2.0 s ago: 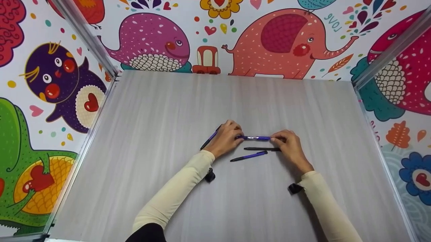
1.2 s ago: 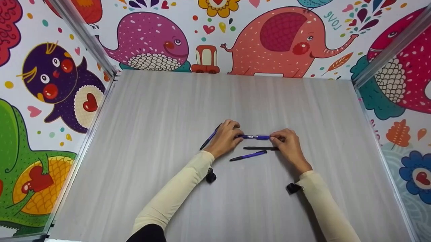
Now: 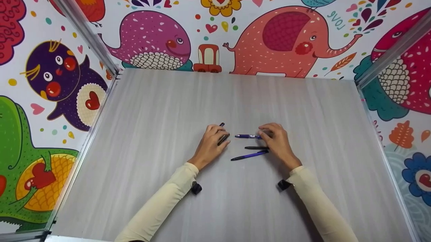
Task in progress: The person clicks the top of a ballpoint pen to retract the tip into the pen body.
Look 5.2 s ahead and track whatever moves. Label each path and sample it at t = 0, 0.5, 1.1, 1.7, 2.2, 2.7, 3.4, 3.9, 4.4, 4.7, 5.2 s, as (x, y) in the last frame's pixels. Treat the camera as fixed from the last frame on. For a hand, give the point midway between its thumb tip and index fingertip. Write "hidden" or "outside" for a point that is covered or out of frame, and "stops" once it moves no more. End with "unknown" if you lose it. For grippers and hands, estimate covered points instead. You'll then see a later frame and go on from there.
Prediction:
black pen: (222, 141) (222, 141) (219, 143) (220, 143) (223, 139) (234, 138) (247, 136) (250, 138) (250, 140) stops
left hand: (229, 141) (218, 148) (215, 154) (213, 153) (215, 150) (228, 148) (243, 147) (249, 150) (251, 152) stops
right hand: (259, 134) (244, 135) (232, 138) (229, 139) (233, 136) (246, 132) (255, 128) (253, 130) (251, 131) stops

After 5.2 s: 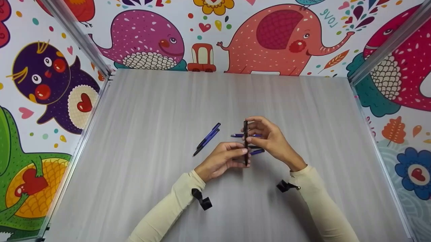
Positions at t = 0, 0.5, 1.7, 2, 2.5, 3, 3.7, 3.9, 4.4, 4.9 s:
black pen: (246, 143) (245, 144) (248, 132) (247, 130) (248, 123) (247, 122) (248, 125) (248, 126) (249, 126) (249, 129)
left hand: (247, 154) (248, 155) (241, 144) (237, 140) (235, 127) (234, 126) (237, 129) (237, 130) (237, 130) (231, 129)
right hand: (246, 133) (245, 134) (260, 126) (261, 128) (263, 128) stops

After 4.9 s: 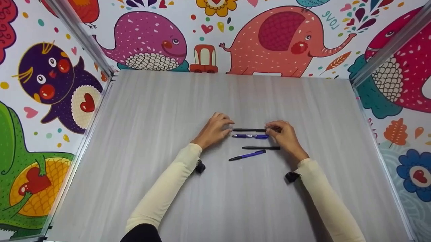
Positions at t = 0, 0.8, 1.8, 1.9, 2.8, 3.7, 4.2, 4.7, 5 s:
blue pen with black grip: hidden (212, 138) (208, 143) (208, 143) (207, 142) (215, 143) (227, 143) (240, 144) (244, 144)
left hand: (233, 130) (218, 137) (204, 153) (203, 154) (199, 155) (206, 153) (220, 153) (235, 156) (241, 157)
right hand: (266, 131) (246, 136) (226, 138) (225, 137) (220, 135) (227, 139) (241, 136) (249, 134) (251, 133)

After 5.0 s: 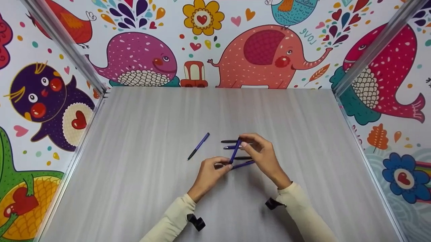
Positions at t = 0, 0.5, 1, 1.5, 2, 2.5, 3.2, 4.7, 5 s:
blue pen with black grip: (234, 154) (236, 155) (239, 157) (238, 159) (237, 157) (234, 166) (237, 177) (235, 174) (232, 175)
left hand: (232, 167) (237, 170) (240, 172) (241, 173) (238, 172) (227, 175) (225, 182) (222, 180) (215, 177)
right hand: (240, 143) (239, 149) (239, 149) (238, 150) (240, 147) (249, 161) (252, 179) (252, 173) (247, 167)

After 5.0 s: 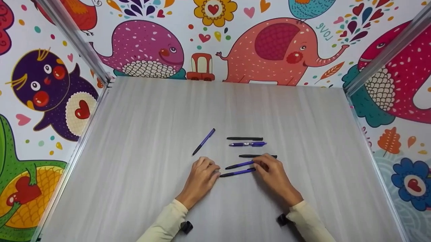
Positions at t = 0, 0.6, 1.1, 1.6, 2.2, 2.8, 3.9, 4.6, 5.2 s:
blue pen with black grip: (204, 142) (204, 142) (205, 142) (204, 142) (204, 140) (214, 141) (237, 143) (242, 148) (243, 150)
left hand: (220, 174) (206, 162) (200, 153) (198, 152) (198, 150) (206, 150) (230, 154) (240, 160) (243, 164)
right hand: (253, 166) (232, 146) (218, 135) (216, 134) (213, 136) (225, 139) (248, 139) (247, 137) (246, 141)

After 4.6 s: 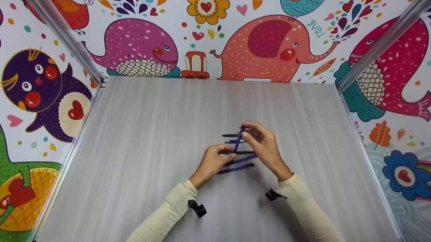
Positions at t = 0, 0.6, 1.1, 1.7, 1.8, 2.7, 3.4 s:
blue pen with black grip: (237, 144) (238, 146) (238, 147) (237, 148) (237, 148) (230, 142) (220, 144)
left hand: (236, 157) (239, 160) (239, 161) (238, 161) (238, 161) (224, 153) (214, 153)

